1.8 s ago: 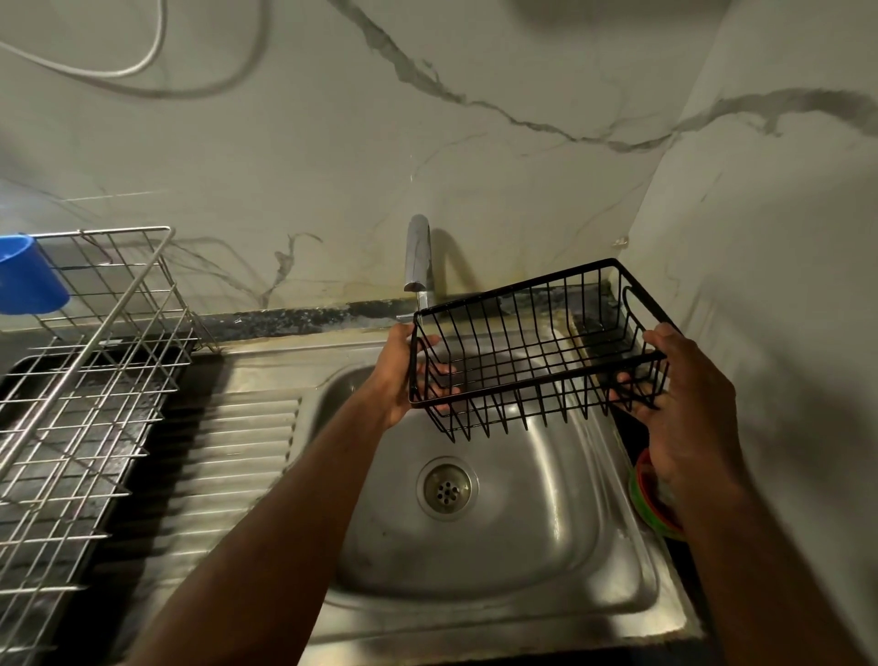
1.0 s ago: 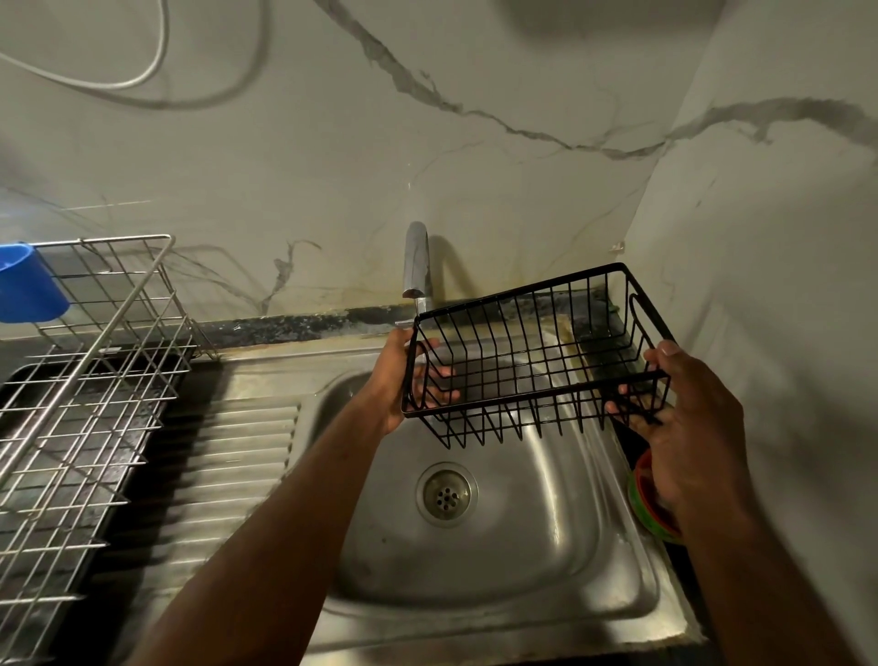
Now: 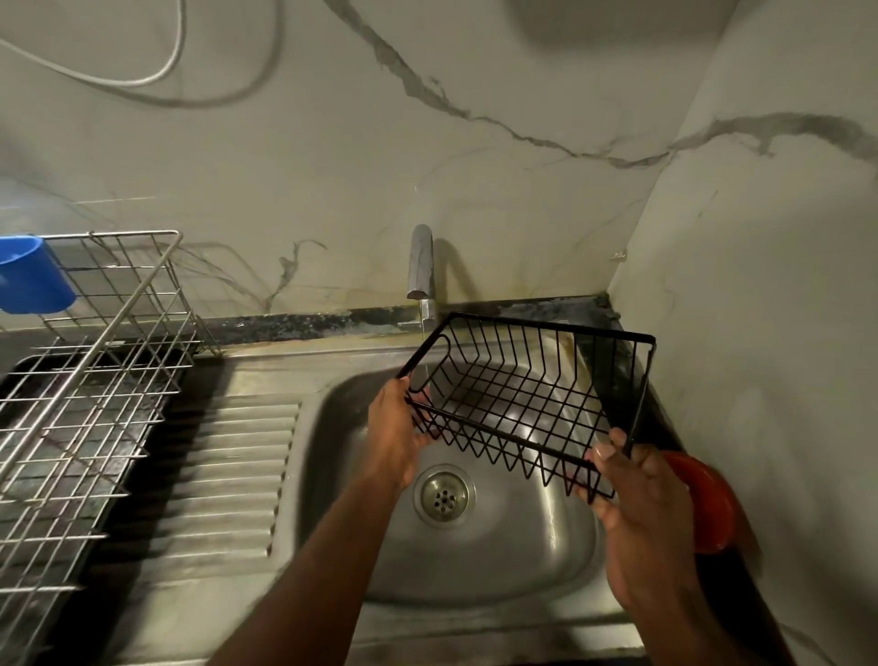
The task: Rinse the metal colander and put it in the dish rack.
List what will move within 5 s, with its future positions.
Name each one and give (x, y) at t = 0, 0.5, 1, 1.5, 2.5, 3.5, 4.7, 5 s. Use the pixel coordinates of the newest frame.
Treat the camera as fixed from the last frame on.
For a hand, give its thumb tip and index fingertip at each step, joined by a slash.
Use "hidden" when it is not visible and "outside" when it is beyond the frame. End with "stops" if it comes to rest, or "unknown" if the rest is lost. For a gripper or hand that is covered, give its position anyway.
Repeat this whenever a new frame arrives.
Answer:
black wire basket colander: (523, 401) (493, 392) (492, 435) (483, 430) (508, 411) (512, 404) (506, 403) (519, 398)
left hand: (403, 384)/(421, 380) (372, 376)/(394, 370) (358, 387)/(389, 379) (344, 381)/(382, 377) (348, 315)/(412, 344) (347, 298)/(411, 326) (366, 322)/(415, 341) (404, 341)/(433, 344)
right hand: (589, 446)/(601, 439) (607, 387)/(603, 387) (609, 398)/(574, 398) (602, 393)/(573, 393) (632, 396)/(606, 392) (630, 397)/(608, 389) (628, 392)/(607, 381) (638, 381)/(609, 380)

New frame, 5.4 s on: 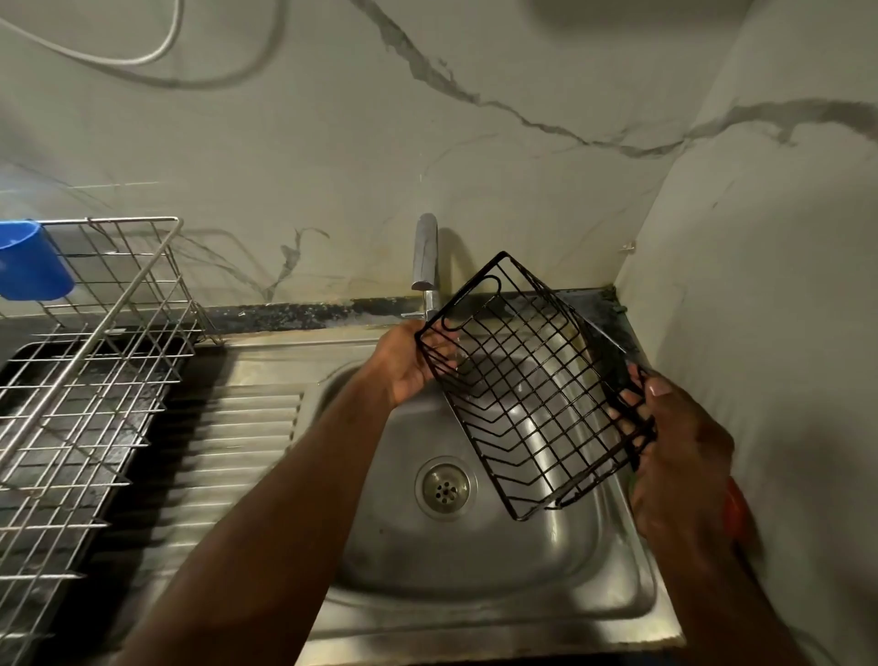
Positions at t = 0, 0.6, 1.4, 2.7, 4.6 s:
black wire basket colander: (531, 387) (467, 390) (407, 376) (415, 405) (450, 409)
left hand: (420, 327)/(453, 330) (363, 321)/(386, 326) (303, 342)/(312, 368) (312, 402)/(312, 398) (357, 390)/(363, 375)
right hand: (659, 389)/(631, 382) (578, 391)/(552, 370) (495, 322)/(481, 339) (507, 394)/(509, 378) (427, 294)/(432, 298)

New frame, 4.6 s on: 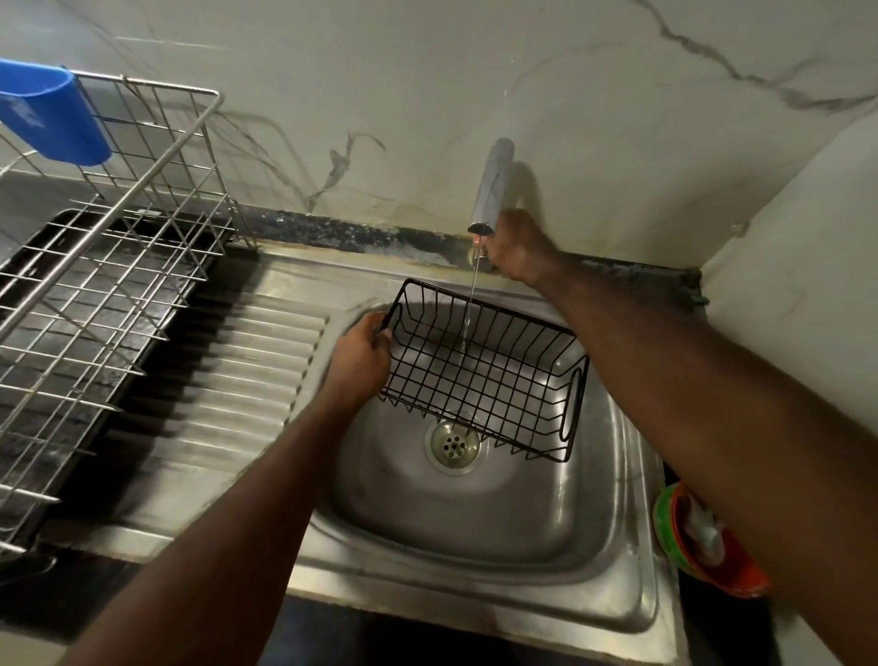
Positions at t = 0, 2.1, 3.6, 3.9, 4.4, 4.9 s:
black wire basket colander: (480, 372) (417, 406) outside outside outside outside
chrome tap handle: (480, 254) (437, 315) (437, 315) hidden hidden hidden
left hand: (385, 330)/(394, 315) (297, 367)/(297, 381) outside outside outside outside
right hand: (482, 239)/(487, 245) (543, 397)/(537, 410) outside outside (8, 147)/(12, 164) (33, 195)/(37, 205)

